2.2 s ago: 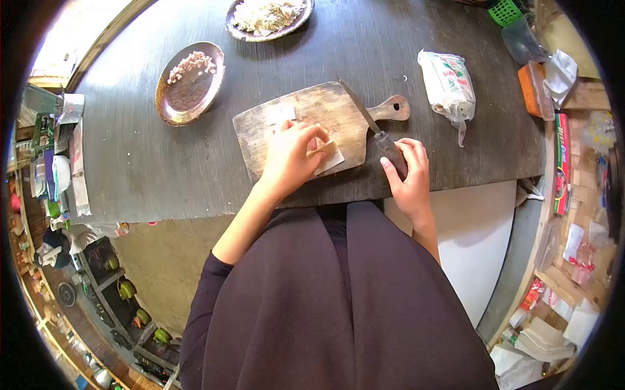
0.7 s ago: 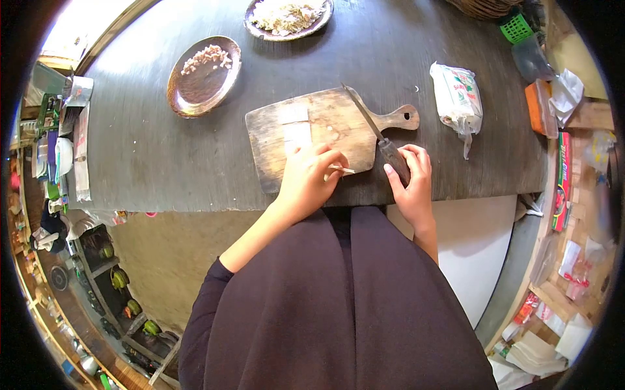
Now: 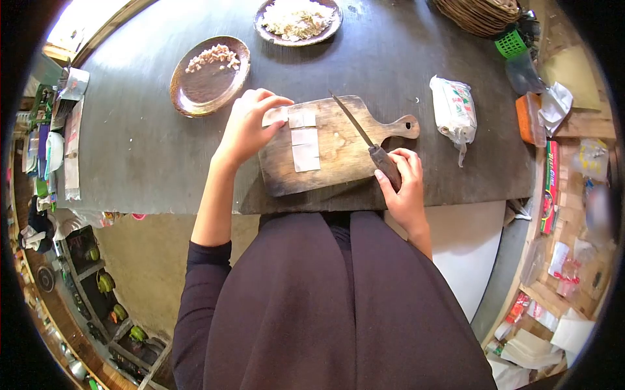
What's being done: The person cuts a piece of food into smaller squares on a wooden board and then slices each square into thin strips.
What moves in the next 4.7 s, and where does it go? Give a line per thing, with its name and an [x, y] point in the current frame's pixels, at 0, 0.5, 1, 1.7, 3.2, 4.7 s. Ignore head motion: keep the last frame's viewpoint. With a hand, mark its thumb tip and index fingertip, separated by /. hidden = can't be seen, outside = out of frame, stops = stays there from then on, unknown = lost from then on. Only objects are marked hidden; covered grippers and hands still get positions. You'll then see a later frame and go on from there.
knife with dark handle: [371, 146] [374, 145] [376, 141] [375, 144] [390, 141] [373, 169]
white square food slice: [304, 136] [304, 136] [304, 136] [306, 135] [307, 114] [304, 116]
left hand: [281, 122]/[286, 108] [300, 129]/[298, 118] [301, 144]/[301, 132] [301, 140]/[299, 131] [304, 115]/[306, 107] [298, 161]/[297, 151]
right hand: [378, 173]/[387, 157] [379, 172]/[389, 156] [381, 168]/[390, 153] [386, 168]/[391, 152] [400, 167]/[404, 149] [391, 187]/[392, 178]

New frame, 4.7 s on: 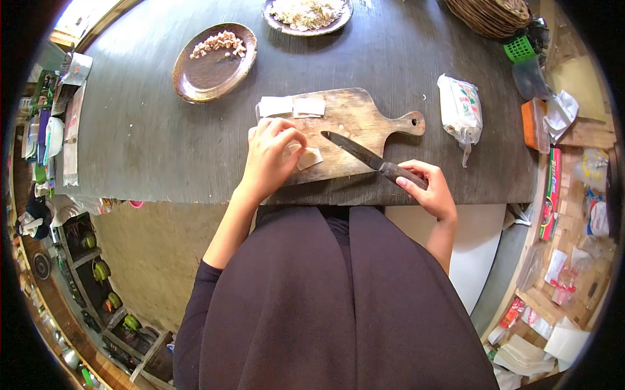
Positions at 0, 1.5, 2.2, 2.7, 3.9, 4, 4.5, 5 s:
knife with dark handle: [377, 164] [336, 157] [348, 152] [356, 145] [389, 143] [388, 143] [388, 143] [381, 139]
white square food slice: [307, 157] [278, 106] stops
small white food strip: hidden [274, 131] [274, 131] [278, 135] [273, 95] stops
left hand: [301, 152]/[301, 142] [274, 100]/[273, 96] [267, 127]/[261, 116] [265, 137]/[263, 127] [267, 100]/[270, 83] [268, 100]/[272, 87] [266, 94]/[267, 87] [266, 93]/[267, 86]
right hand: [395, 183]/[396, 174] [355, 171]/[360, 161] [364, 170]/[368, 159] [373, 164]/[374, 155] [401, 165]/[403, 158] [400, 164]/[401, 157] [401, 165]/[402, 157] [395, 158]/[398, 150]

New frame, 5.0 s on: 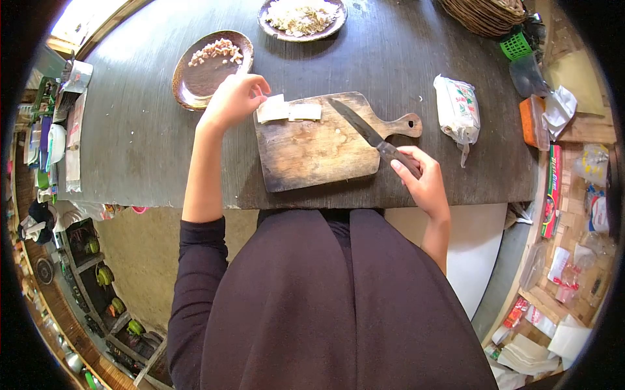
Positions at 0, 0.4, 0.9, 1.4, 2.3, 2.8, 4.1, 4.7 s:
knife with dark handle: [377, 142] [347, 93] [337, 81] [327, 82] [385, 90] [391, 99] [386, 122] [390, 125]
left hand: [263, 100]/[264, 93] [255, 100]/[257, 94] [255, 101]/[259, 93] [265, 100]/[264, 92] [268, 108]/[264, 104] [272, 125]/[276, 92] [299, 118]/[298, 103] [303, 116]/[303, 106]
right hand: [392, 161]/[395, 153] [369, 93]/[369, 93] [354, 74]/[358, 77] [345, 74]/[347, 79] [409, 94]/[406, 91] [415, 105]/[413, 100] [407, 136]/[405, 128] [411, 140]/[409, 132]

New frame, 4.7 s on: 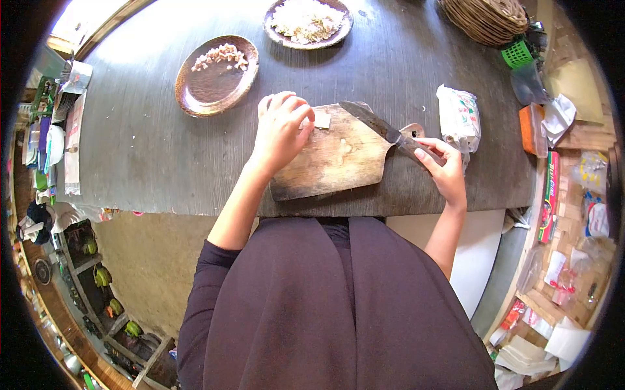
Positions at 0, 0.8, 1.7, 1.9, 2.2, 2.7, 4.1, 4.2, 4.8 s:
knife with dark handle: [394, 136] [398, 144] [358, 187] [358, 185] [352, 189] [350, 191] [357, 201] [359, 197] [363, 194]
white square food slice: [316, 120] [319, 117] [318, 157] [318, 157] [314, 159] [315, 159] [317, 158] [314, 161] [311, 162]
left hand: [310, 125]/[309, 116] [317, 121]/[316, 117] [315, 171]/[312, 164] [315, 176]/[313, 166] [310, 181]/[313, 169] [311, 179]/[316, 166] [312, 176]/[316, 166] [312, 175]/[316, 166] [303, 176]/[301, 166]
right hand: [415, 152]/[413, 142] [417, 160]/[417, 149] [368, 216]/[374, 192] [369, 214]/[378, 190] [365, 216]/[371, 194] [363, 219]/[366, 197] [374, 233]/[373, 210] [371, 228]/[372, 206] [371, 225]/[378, 205]

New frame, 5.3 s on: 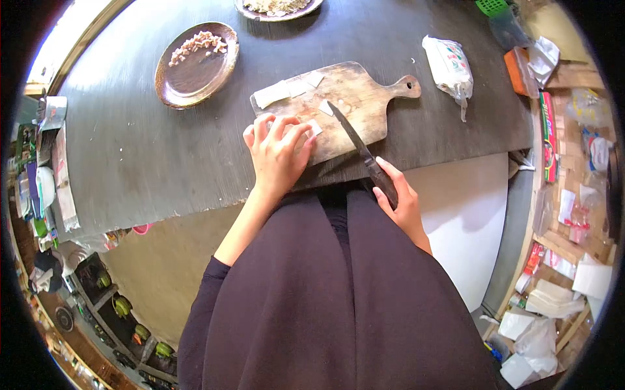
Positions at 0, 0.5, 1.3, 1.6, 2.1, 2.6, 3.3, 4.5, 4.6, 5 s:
knife with dark handle: [364, 154] [357, 170] [364, 176] [358, 172] [344, 172] [357, 167] [395, 153] [384, 102] [383, 99] [377, 105]
white square food slice: [312, 128] [312, 128] [315, 124] [314, 125] [309, 130] [311, 125] [327, 145] [316, 125] [318, 122] [335, 120]
left hand: [310, 140]/[308, 132] [304, 145]/[300, 139] [314, 137]/[308, 121] [309, 135]/[305, 121] [313, 152]/[308, 127] [308, 143]/[310, 131] [331, 151]/[331, 137] [306, 136]/[305, 123] [307, 134]/[306, 121] [324, 131]/[323, 120]
right hand: [375, 189]/[381, 159] [365, 203]/[372, 173] [374, 211]/[382, 183] [365, 204]/[375, 175] [352, 204]/[361, 174] [370, 196]/[372, 168] [399, 187]/[408, 162] [385, 131]/[395, 106] [386, 131]/[395, 106] [382, 136]/[390, 111]

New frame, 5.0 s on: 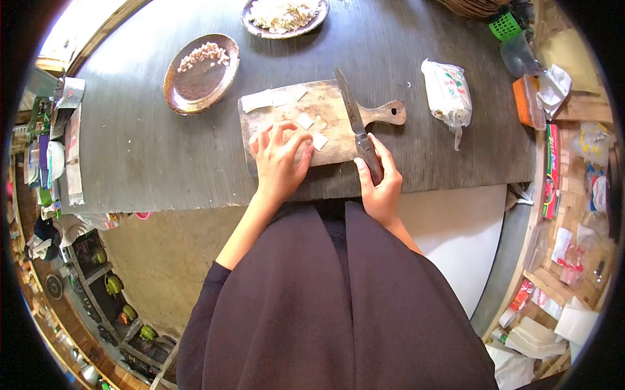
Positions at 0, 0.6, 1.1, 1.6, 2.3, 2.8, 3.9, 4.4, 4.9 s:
knife with dark handle: [358, 130] [353, 171] [348, 178] [349, 182] [355, 182] [368, 170] [354, 181] stops
left hand: [307, 150]/[307, 140] [314, 151]/[310, 136] [319, 151]/[312, 141] [317, 150]/[317, 140] [318, 149]/[316, 139] [315, 150]/[319, 137] [313, 154]/[320, 143] stops
right hand: [360, 161]/[371, 137] [362, 203]/[363, 176] [358, 211]/[355, 184] [360, 209]/[354, 184] [366, 211]/[361, 188] [374, 203]/[374, 178] [366, 209]/[361, 186] [363, 205]/[357, 182] [360, 206]/[355, 184]

